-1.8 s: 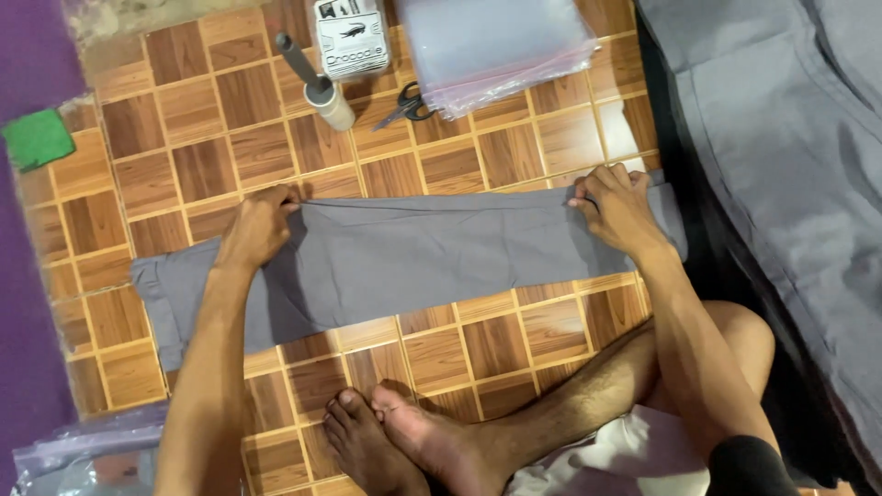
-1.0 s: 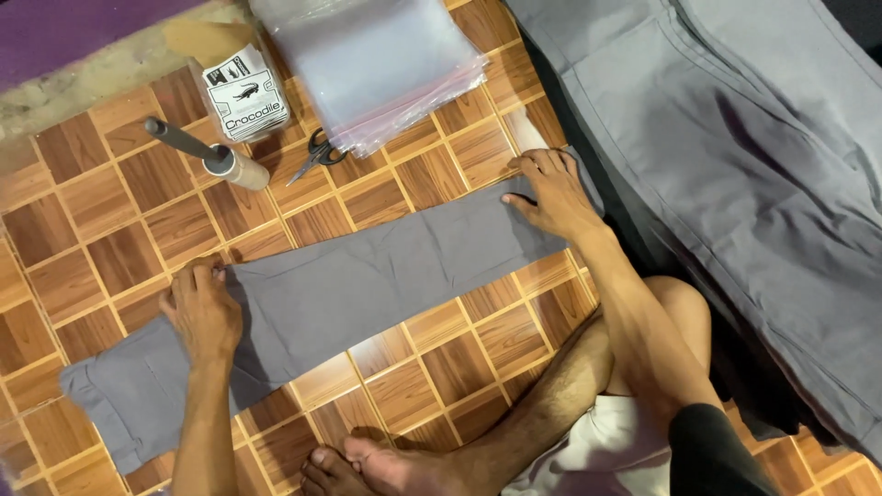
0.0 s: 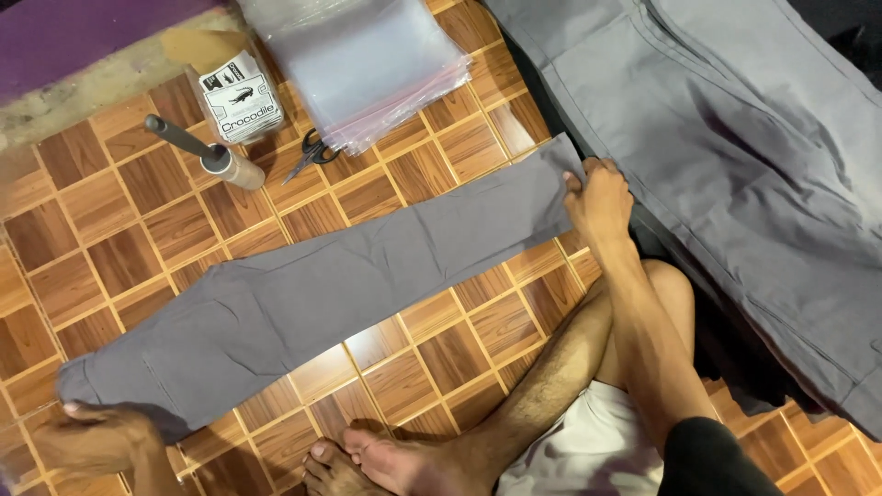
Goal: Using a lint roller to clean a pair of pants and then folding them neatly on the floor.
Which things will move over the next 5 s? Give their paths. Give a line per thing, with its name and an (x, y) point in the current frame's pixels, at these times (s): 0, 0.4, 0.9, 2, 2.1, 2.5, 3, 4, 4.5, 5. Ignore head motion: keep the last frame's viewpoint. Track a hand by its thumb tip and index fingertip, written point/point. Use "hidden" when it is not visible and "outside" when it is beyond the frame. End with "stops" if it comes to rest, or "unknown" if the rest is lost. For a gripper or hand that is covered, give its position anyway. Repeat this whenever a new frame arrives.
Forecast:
gray pants: (328, 287) (329, 291) (312, 276) (308, 281) (310, 280) (301, 274) (301, 274) (307, 270) (316, 273) (321, 268)
left hand: (54, 393)/(75, 418) (77, 399)/(82, 411) (32, 419)/(44, 438) (328, 346)/(332, 327) (341, 337)/(338, 322) (370, 297)/(344, 257) (381, 250)/(364, 198) (389, 200)/(385, 200) (425, 241)/(403, 201) (430, 248)/(398, 204)
right hand: (574, 180)/(584, 178) (556, 207)/(583, 195) (531, 160)/(545, 132) (540, 179)/(549, 162) (548, 185)/(550, 161) (510, 186)/(527, 153) (517, 156)/(527, 108) (524, 137)/(525, 132) (513, 132)/(545, 116) (491, 173)/(499, 135)

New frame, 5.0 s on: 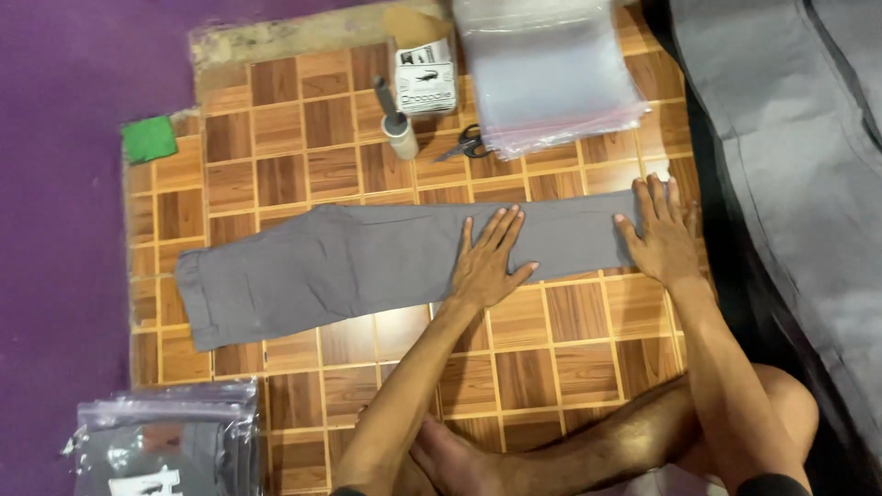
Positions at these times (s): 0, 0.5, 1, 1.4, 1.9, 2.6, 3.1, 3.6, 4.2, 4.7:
lint roller with gray handle: (395, 125) (395, 125) (473, 159) (569, 267) (554, 263) (696, 248) (547, 243) (680, 209) (686, 204) (510, 135)
left hand: (534, 266)/(521, 215) (528, 257)/(521, 215) (514, 260)/(511, 213) (530, 274)/(525, 213) (531, 269)/(524, 209) (535, 270)/(526, 210) (535, 272)/(523, 208) (533, 270)/(523, 208) (464, 266)/(457, 227) (411, 269)/(392, 232)
right hand: (620, 218)/(640, 184) (403, 119)/(354, 73) (497, 216)/(503, 197) (563, 308)/(574, 312) (552, 302)/(565, 308) (682, 280)/(687, 301) (549, 285)/(572, 276) (670, 247)/(693, 255) (677, 239)/(695, 254) (523, 183)/(538, 166)

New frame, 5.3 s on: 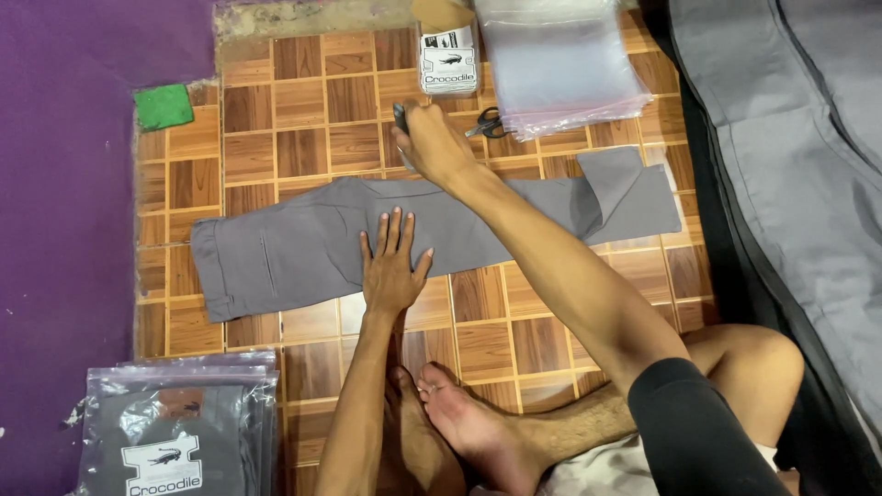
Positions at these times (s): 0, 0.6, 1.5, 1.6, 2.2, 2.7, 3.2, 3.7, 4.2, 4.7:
gray pants: (438, 230) (444, 227) (478, 225) (505, 226) (543, 221) stops
lint roller with gray handle: (405, 141) (412, 139) (412, 139) (412, 139) (412, 139) (412, 139) (448, 151) (480, 163) (472, 223) (563, 209)
left hand: (431, 253)/(411, 216) (434, 252)/(415, 215) (451, 256)/(432, 220) (472, 261)/(453, 223) (498, 274)/(495, 236) (451, 279)/(436, 243) (446, 276)/(427, 239) (447, 243)/(447, 208) (460, 255)/(453, 185) (462, 255)/(454, 183)
right hand: (394, 133)/(405, 118) (636, 210)/(646, 184) (712, 178)/(726, 160) (749, 171)/(759, 152) (703, 222)/(724, 181) (605, 243)/(626, 204) (384, 133)/(363, 73) (495, 205)/(504, 209) (478, 250)/(487, 258) (566, 238)/(580, 242)

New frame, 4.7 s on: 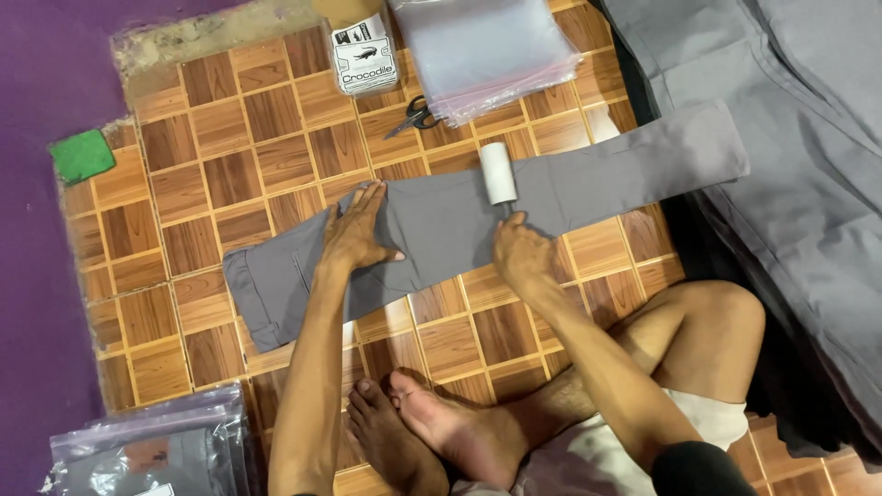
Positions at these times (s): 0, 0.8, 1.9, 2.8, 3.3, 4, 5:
lint roller with gray handle: (502, 194) (477, 248) (485, 235) (543, 196) (579, 147) (392, 137) (390, 140)
left hand: (400, 260)/(381, 187) (430, 261)/(410, 222) (402, 260)/(391, 227) (399, 264)/(388, 229) (403, 265)/(390, 230) (399, 266)/(386, 232) (286, 319)/(255, 321)
right hand: (503, 225)/(520, 226) (479, 284)/(494, 290) (485, 271)/(504, 274) (542, 226)/(559, 229) (600, 168)/(599, 172) (374, 116)/(389, 115) (496, 235)/(497, 192)

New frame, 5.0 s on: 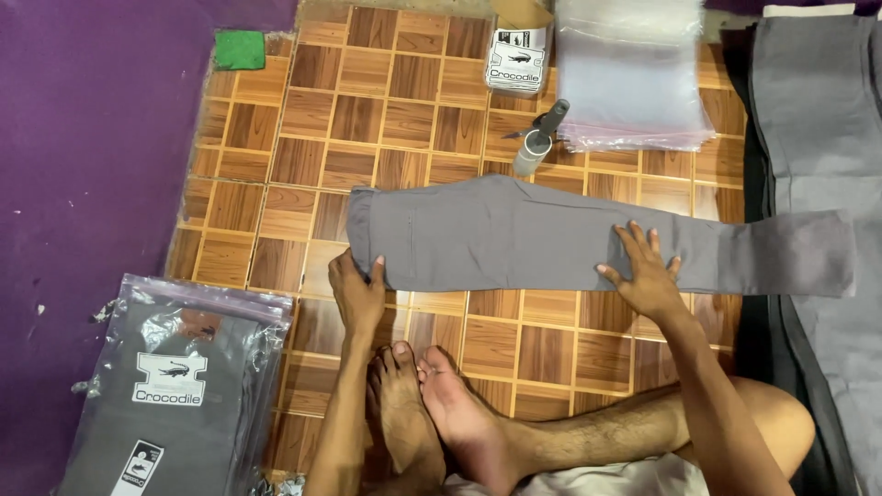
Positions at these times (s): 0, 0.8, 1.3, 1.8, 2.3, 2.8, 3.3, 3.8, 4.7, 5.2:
lint roller with gray handle: (537, 143) (557, 175) (425, 290) (460, 286) (504, 277) (441, 288) (519, 225) (510, 232) (522, 223) (558, 217)
left hand: (384, 262)/(357, 252) (378, 277)/(374, 285) (376, 280)/(370, 291) (379, 281)/(370, 293) (371, 258)/(365, 259) (396, 219)/(395, 217) (392, 217)/(390, 217) (427, 243)/(415, 202) (419, 249)/(412, 217) (418, 245)/(414, 216)
right hand: (600, 268)/(616, 229) (569, 178)/(596, 185) (436, 323)/(449, 329) (459, 317)/(464, 327) (499, 301)/(511, 319) (455, 308)/(471, 309) (524, 243)/(541, 258) (504, 251)/(508, 276) (524, 242)/(530, 262) (558, 239)/(555, 258)

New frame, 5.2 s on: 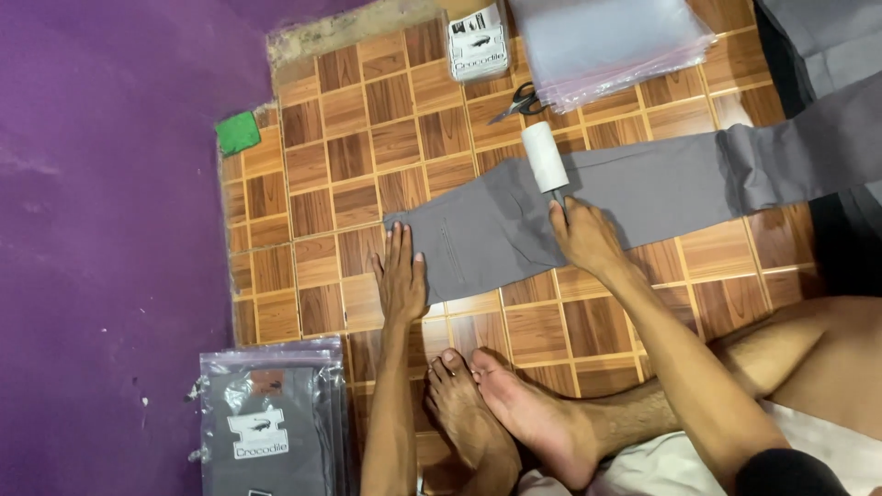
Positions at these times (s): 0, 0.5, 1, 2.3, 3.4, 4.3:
gray pants: (620, 197) (620, 197) (620, 197) (620, 197) (666, 176) (553, 201)
lint roller with gray handle: (551, 180) (483, 291) (580, 238) (451, 97) stops
left hand: (419, 255)/(408, 228) (415, 259)/(406, 232) (420, 257)/(409, 232) (417, 258)/(393, 232) (418, 255)/(399, 231) (458, 258)/(462, 242)
right hand: (553, 207)/(561, 225) (493, 319)/(507, 320) (583, 262)/(599, 273) (466, 122)/(482, 89) outside (593, 310)/(575, 279)

